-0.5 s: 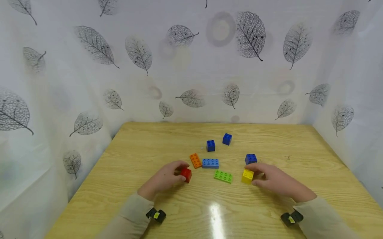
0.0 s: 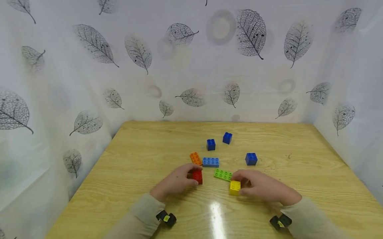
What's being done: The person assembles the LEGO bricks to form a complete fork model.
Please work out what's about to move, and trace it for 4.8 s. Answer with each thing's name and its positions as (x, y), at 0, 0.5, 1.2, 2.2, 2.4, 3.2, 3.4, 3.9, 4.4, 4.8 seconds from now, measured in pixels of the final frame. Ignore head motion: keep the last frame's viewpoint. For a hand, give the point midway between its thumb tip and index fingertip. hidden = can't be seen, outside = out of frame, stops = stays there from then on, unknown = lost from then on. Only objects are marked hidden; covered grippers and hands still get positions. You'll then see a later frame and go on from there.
red square LEGO brick: (197, 177) (208, 176) (210, 176) (213, 182) stops
yellow square LEGO brick: (235, 188) (221, 182) (221, 170) (212, 172) stops
flat lime green LEGO plate: (223, 175) (219, 171) (221, 164) stops
left hand: (201, 176) (211, 174) (211, 174) (214, 176) (214, 177) (215, 176) (214, 174) (211, 169) stops
right hand: (234, 186) (219, 179) (218, 166) (211, 170) (211, 171) (210, 171) (211, 170) stops

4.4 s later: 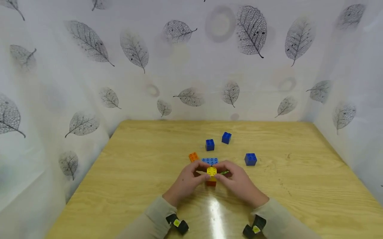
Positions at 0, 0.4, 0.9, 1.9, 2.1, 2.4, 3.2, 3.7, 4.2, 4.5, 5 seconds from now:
red square LEGO brick: (211, 183) (210, 184) (210, 184) (210, 180) (201, 175) (187, 170) (147, 151) (145, 151) stops
yellow square LEGO brick: (212, 173) (211, 174) (211, 174) (207, 172) (197, 169) (183, 163) (142, 145) stops
flat orange LEGO plate: (194, 157) (194, 157) (194, 157) (194, 157) (194, 157) (194, 157) (194, 157) (194, 157) (194, 157) (195, 161) (198, 171)
left hand: (210, 171) (210, 172) (210, 171) (209, 173) (199, 170) (185, 165) (143, 146) (138, 143) (170, 150) (194, 162) (195, 171)
right hand: (213, 171) (213, 171) (213, 172) (214, 173) (214, 173) (214, 174) (214, 174) (216, 173) (228, 167) (227, 170) (226, 172)

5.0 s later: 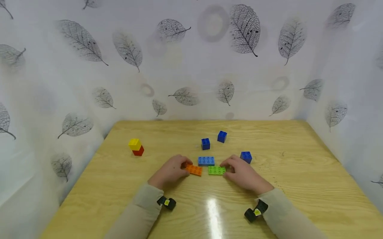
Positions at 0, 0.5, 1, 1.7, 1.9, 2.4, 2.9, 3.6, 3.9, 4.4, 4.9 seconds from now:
flat orange LEGO plate: (194, 170) (200, 174) (201, 175) (200, 174) (201, 175) (200, 175) (201, 175) (200, 174) (200, 175) (202, 177) (200, 175)
dark blue square LEGO brick: (246, 157) (246, 157) (246, 157) (246, 157) (246, 157) (246, 158) (246, 158) (240, 160) (234, 164) (226, 173) (224, 172)
left hand: (191, 170) (196, 175) stops
right hand: (221, 171) (222, 175) (222, 175) (245, 149) (248, 148) (245, 155) (245, 156) (239, 159) (232, 164) (225, 173) (221, 172)

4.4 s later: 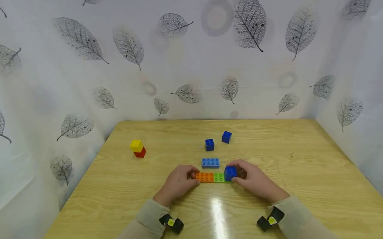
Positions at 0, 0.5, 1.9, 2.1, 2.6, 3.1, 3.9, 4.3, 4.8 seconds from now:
right hand: (228, 173) (225, 172) (223, 172) (223, 173) (224, 173) (227, 166) (229, 136) (228, 132) (225, 136)

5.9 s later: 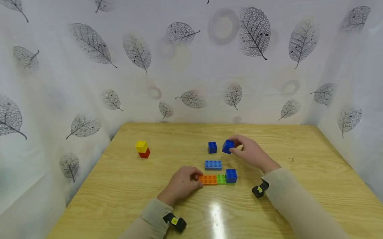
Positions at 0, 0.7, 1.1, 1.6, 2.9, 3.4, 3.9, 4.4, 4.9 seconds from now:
dark blue square LEGO brick: (228, 147) (221, 167) (219, 172) (218, 176) stops
left hand: (203, 181) (204, 180) (204, 180) (203, 180) (204, 179) (204, 159) (209, 145) (213, 143) (212, 148)
right hand: (228, 145) (220, 165) (217, 171) (216, 175) stops

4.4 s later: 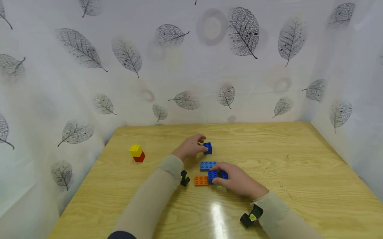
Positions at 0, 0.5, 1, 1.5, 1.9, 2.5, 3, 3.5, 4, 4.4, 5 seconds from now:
dark blue square LEGO brick: (208, 148) (207, 148) (204, 150) (200, 160) (199, 173) (199, 177) stops
left hand: (207, 144) (206, 149) (204, 149) (202, 160) (200, 174) (199, 180) (199, 181) (201, 176) (201, 177) (201, 176) (202, 164)

